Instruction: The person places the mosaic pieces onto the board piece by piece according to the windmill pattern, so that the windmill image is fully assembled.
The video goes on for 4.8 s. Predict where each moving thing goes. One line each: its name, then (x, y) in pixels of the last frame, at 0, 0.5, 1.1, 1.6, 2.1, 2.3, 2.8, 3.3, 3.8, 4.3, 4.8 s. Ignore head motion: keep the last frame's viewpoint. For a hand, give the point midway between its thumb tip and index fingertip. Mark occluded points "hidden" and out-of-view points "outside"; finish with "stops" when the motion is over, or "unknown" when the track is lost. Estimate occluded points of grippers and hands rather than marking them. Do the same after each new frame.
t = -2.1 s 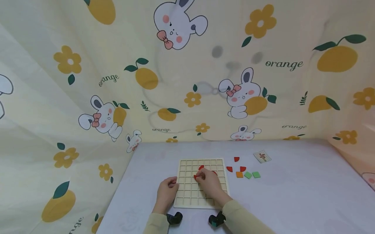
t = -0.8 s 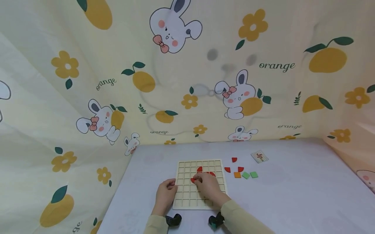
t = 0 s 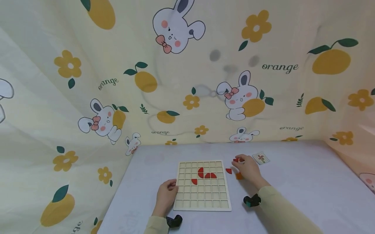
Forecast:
red quarter-circle tile: (236, 160) (235, 160) (236, 160) (237, 160) (235, 162) (231, 165) (221, 173) (210, 178) (201, 180) stops
right hand: (237, 160) (239, 161) (238, 161) (238, 163) (238, 161) (235, 164) (223, 173) (213, 178) (204, 180) stops

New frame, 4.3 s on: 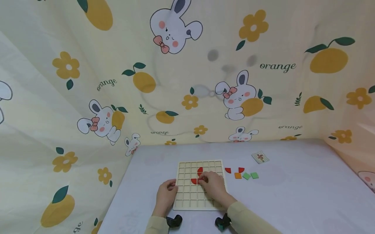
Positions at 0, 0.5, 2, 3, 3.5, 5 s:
right hand: (201, 180) (201, 181) (233, 169) stops

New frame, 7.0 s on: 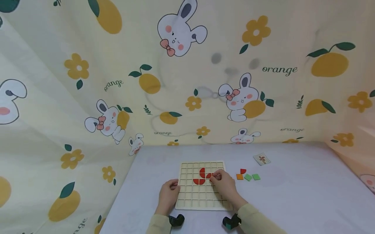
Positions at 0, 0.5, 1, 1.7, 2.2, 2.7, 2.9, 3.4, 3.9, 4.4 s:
red quarter-circle tile: (213, 176) (210, 179) (210, 180) stops
right hand: (215, 177) (212, 180) (212, 181) (211, 182) (210, 183) (210, 184) (211, 183) (224, 175) (244, 169) (246, 171)

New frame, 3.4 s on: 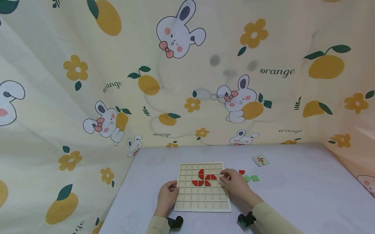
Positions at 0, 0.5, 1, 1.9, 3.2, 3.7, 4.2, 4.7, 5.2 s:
red quarter-circle tile: (242, 172) (241, 171) (241, 171) (240, 171) (223, 177) (210, 186) (208, 189) stops
right hand: (223, 176) (243, 170) (244, 172) (245, 173) (227, 178) (215, 186) (212, 189) stops

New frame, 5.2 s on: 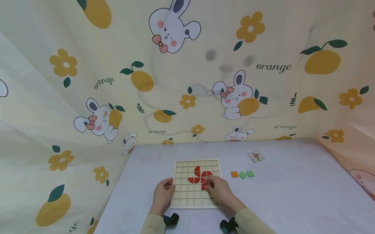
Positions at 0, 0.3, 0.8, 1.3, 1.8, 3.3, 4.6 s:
right hand: (208, 186) (208, 186) (208, 186) (220, 176) (248, 170) (255, 173) (252, 174)

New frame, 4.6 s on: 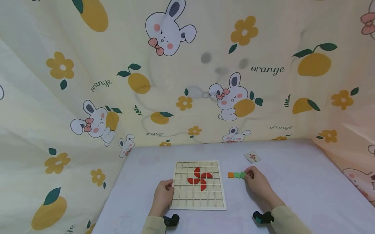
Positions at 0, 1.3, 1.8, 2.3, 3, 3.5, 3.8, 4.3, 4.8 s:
green square tile: (243, 175) (199, 185) (197, 187) stops
right hand: (249, 174) (203, 184) (201, 186) (201, 187) (224, 174) (233, 174) stops

